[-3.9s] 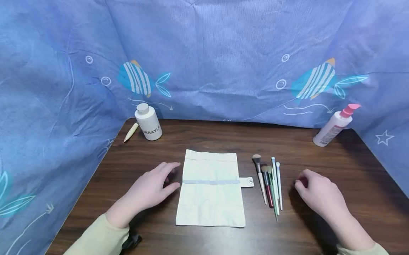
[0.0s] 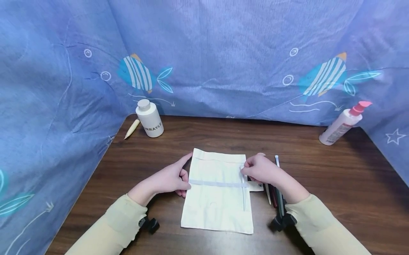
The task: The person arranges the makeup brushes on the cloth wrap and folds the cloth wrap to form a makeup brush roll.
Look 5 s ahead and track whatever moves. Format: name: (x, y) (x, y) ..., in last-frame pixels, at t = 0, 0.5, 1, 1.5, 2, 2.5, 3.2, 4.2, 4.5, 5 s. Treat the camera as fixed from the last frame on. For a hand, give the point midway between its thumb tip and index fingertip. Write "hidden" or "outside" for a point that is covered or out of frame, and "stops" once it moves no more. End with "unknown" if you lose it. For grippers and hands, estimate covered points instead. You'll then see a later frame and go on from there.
thin pale blue makeup brush: (280, 177) (280, 177) (280, 177) (282, 175) (289, 176) (286, 172) (258, 160) (238, 164) (237, 171) (237, 185)
left hand: (192, 169) (191, 173) stops
right hand: (248, 174) (260, 163) (284, 168) (284, 170) (288, 169) (284, 161) (260, 150) (240, 154) (238, 157) (240, 165)

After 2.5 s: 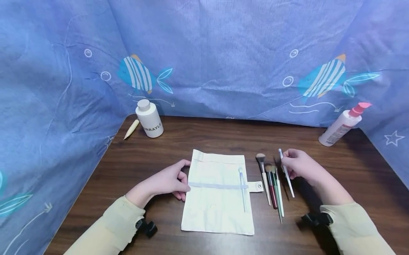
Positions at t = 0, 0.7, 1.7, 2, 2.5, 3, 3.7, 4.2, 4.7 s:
thin pale blue makeup brush: (286, 173) (258, 161) (238, 165) (237, 171) (236, 186) (236, 189) stops
thin white makeup brush with dark tip: (280, 195) (280, 195) (280, 195) (280, 195) (280, 195) (280, 195) (280, 195) (288, 192) (289, 191)
right hand: (283, 162) (260, 151) (240, 154) (238, 157) (240, 166) (241, 166) (279, 171) (281, 178) (285, 178)

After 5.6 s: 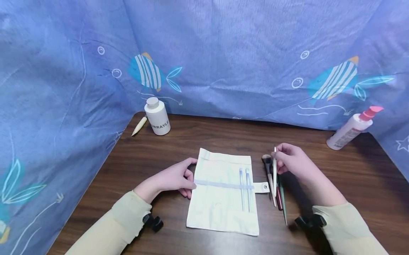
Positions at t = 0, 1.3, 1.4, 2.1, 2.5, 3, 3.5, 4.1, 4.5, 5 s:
thin white makeup brush with dark tip: (275, 172) (236, 172) (236, 173) (235, 187) stops
green makeup brush: (282, 195) (282, 195) (282, 195) (282, 195) (282, 195) (282, 195) (282, 195) (291, 191) (285, 181) (254, 173)
left hand: (198, 175) (198, 175) (198, 175) (198, 175) (199, 175) (196, 182) stops
right hand: (274, 155) (239, 155) (238, 158) (240, 172) (241, 174) (266, 170) (285, 181) (285, 178) (283, 169) (257, 161)

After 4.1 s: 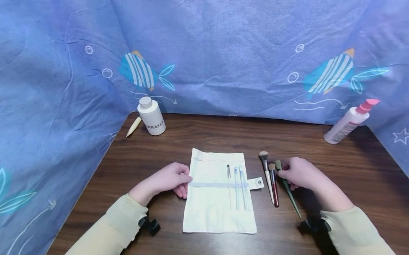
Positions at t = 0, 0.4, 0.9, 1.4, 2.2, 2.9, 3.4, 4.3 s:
green makeup brush: (288, 188) (283, 179) (251, 172) (228, 158) (226, 160) (221, 180) (221, 184) (221, 186)
right hand: (282, 175) (281, 167) (253, 159) (233, 146) (229, 149) (226, 165) (225, 170) (256, 160)

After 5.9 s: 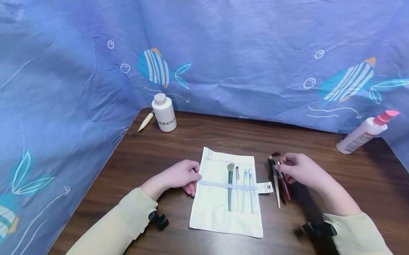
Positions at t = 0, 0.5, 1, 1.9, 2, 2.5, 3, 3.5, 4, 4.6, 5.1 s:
red-handled makeup brush: (282, 176) (246, 165) (225, 158) (220, 180) (219, 182) (221, 185) stops
large cream-handled makeup brush: (275, 181) (275, 181) (275, 181) (275, 181) (275, 181) (275, 181) (275, 181) (278, 181) (277, 181) (281, 177) (274, 169)
right hand: (279, 168) (245, 156) (229, 152) (225, 169) (225, 171) (226, 175) (271, 164) (278, 171) (274, 172) (277, 167) (271, 156)

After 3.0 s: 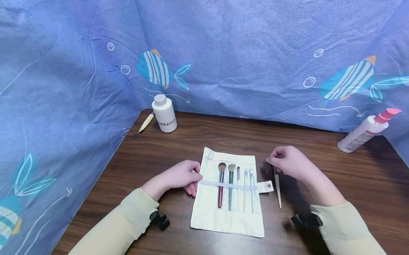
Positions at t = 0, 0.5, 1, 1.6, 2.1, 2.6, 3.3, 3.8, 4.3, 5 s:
large cream-handled makeup brush: (277, 181) (278, 180) (277, 180) (281, 176) (274, 169) (240, 158) (213, 160) (210, 162) (208, 175) (206, 183)
right hand: (271, 163) (278, 170) (275, 172) (278, 167) (271, 156) (241, 149) (216, 149) (214, 150) (213, 162) (209, 167)

